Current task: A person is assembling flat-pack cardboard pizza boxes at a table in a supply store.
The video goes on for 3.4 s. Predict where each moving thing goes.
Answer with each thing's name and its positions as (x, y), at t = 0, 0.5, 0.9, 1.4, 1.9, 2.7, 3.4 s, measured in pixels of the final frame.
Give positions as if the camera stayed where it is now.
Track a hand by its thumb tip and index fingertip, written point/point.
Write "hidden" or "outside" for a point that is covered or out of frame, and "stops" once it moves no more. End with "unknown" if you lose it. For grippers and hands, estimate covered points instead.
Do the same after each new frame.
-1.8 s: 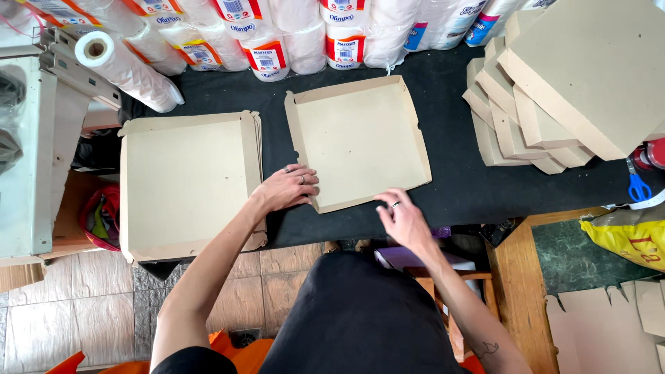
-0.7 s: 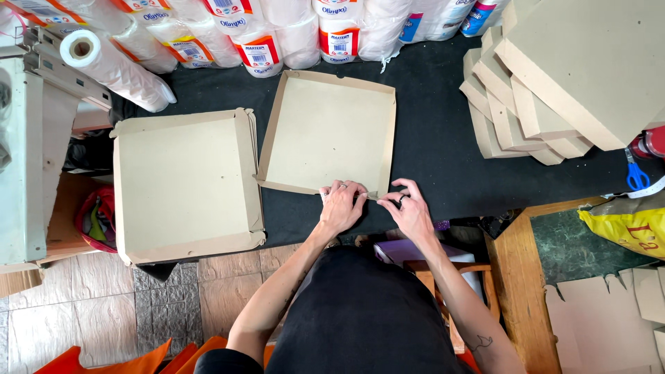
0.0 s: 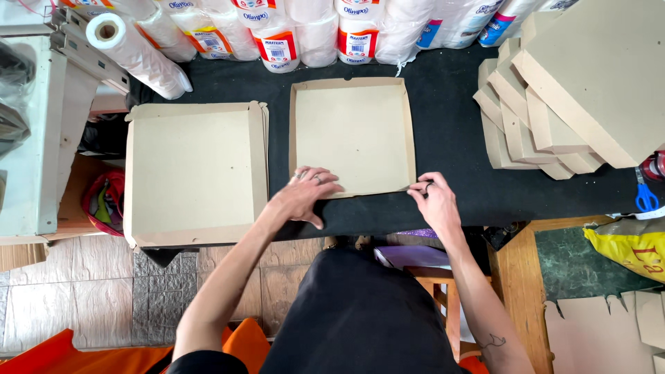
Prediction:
brown cardboard pizza box tray: (352, 137) (354, 139) (348, 136) (348, 134) (350, 135) (460, 154) (661, 53)
left hand: (320, 230)/(339, 191) (331, 204)/(320, 192) (367, 200)/(359, 200) (372, 200)/(370, 200) (381, 200)/(379, 202) (387, 141)/(373, 102) outside
right hand: (411, 192)/(412, 188) (349, 232)/(343, 214) (381, 211)/(383, 209) (379, 206)/(381, 204) (395, 197)/(408, 185) (526, 217)/(542, 203) outside

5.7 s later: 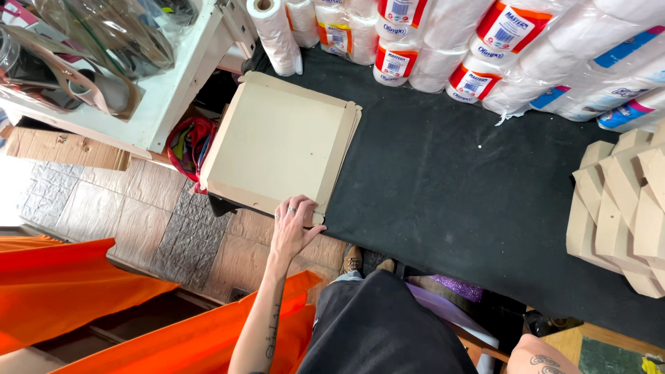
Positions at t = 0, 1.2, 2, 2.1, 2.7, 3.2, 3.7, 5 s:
brown cardboard pizza box tray: (279, 145) (275, 137) (368, 164) (392, 166) (418, 172) (420, 166) (416, 165) (426, 172)
left hand: (326, 228)/(315, 206) (283, 200)/(286, 194) (270, 186)/(263, 188) (303, 190)/(297, 194) (436, 247)/(434, 230) (463, 233)/(453, 233) (465, 231)/(456, 232) (389, 226)/(386, 214)
right hand: outside (316, 218)/(324, 209) (405, 215)/(419, 203) (431, 216)/(452, 205) (492, 246)/(488, 230) (483, 250)/(482, 245) (471, 244)/(468, 240) (408, 264)/(410, 246)

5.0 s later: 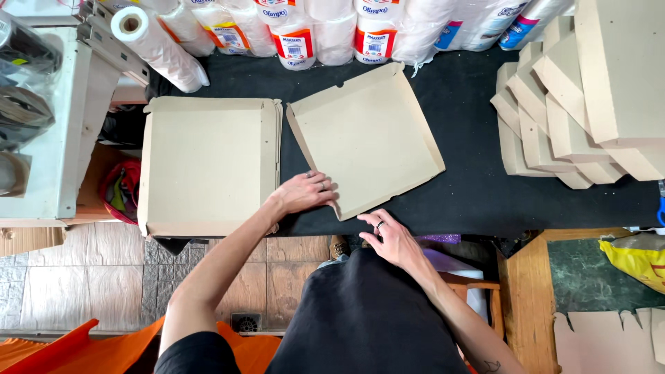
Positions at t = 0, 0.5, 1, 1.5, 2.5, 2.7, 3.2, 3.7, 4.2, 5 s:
left hand: (336, 204)/(331, 194) (389, 198)/(377, 196) (405, 194)/(404, 195) (403, 190)/(400, 193) (376, 221)/(381, 185) (312, 210)/(333, 184) (340, 201)/(332, 190) (386, 202)/(382, 203) (386, 201)/(390, 199) (324, 206)/(319, 191)
right hand: (363, 235)/(360, 217) (403, 208)/(404, 206) (426, 201)/(425, 196) (428, 200)/(425, 197) (427, 196)/(423, 191) (441, 189)/(439, 182) (366, 223)/(368, 201) (399, 211)/(399, 208) (396, 206)/(392, 202) (410, 191)/(411, 178)

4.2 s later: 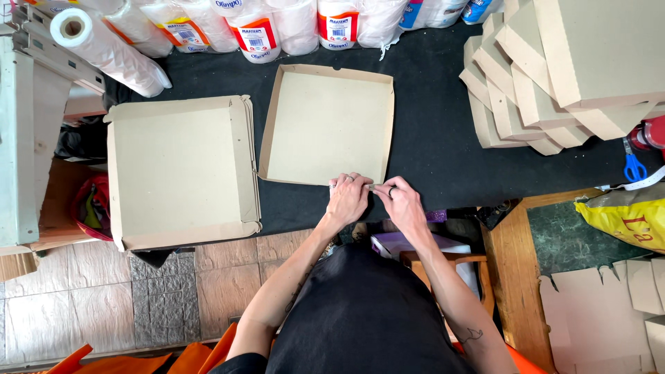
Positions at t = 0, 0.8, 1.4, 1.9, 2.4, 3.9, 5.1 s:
brown cardboard pizza box tray: (328, 126) (340, 131) (331, 121) (328, 120) (331, 126) outside outside
left hand: (368, 188)/(371, 185) (306, 199)/(299, 185) (372, 181)/(367, 182) (370, 174)/(369, 178) (379, 184)/(378, 185) outside (328, 192)/(325, 189)
right hand: (378, 191)/(373, 187) (390, 175)/(390, 162) (386, 184)/(387, 183) (380, 182)/(380, 180) (402, 174)/(399, 171) outside (364, 200)/(367, 206)

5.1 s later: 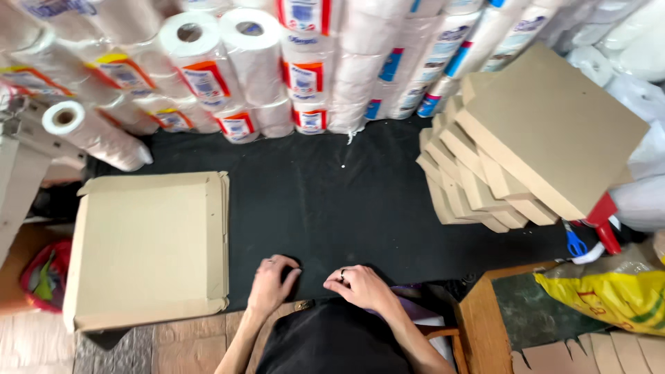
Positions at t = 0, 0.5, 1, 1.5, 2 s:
flat brown cardboard pizza box blank: (148, 249) (148, 249) (138, 252) (95, 240) (192, 205)
left hand: (296, 270)/(293, 266) (205, 325)/(192, 300) (191, 325)/(192, 314) (79, 315)/(83, 313) (49, 340)/(55, 341)
right hand: (328, 282)/(332, 286) (270, 324)/(269, 320) (262, 319)/(262, 315) (260, 319)/(260, 315) (286, 276)/(288, 253)

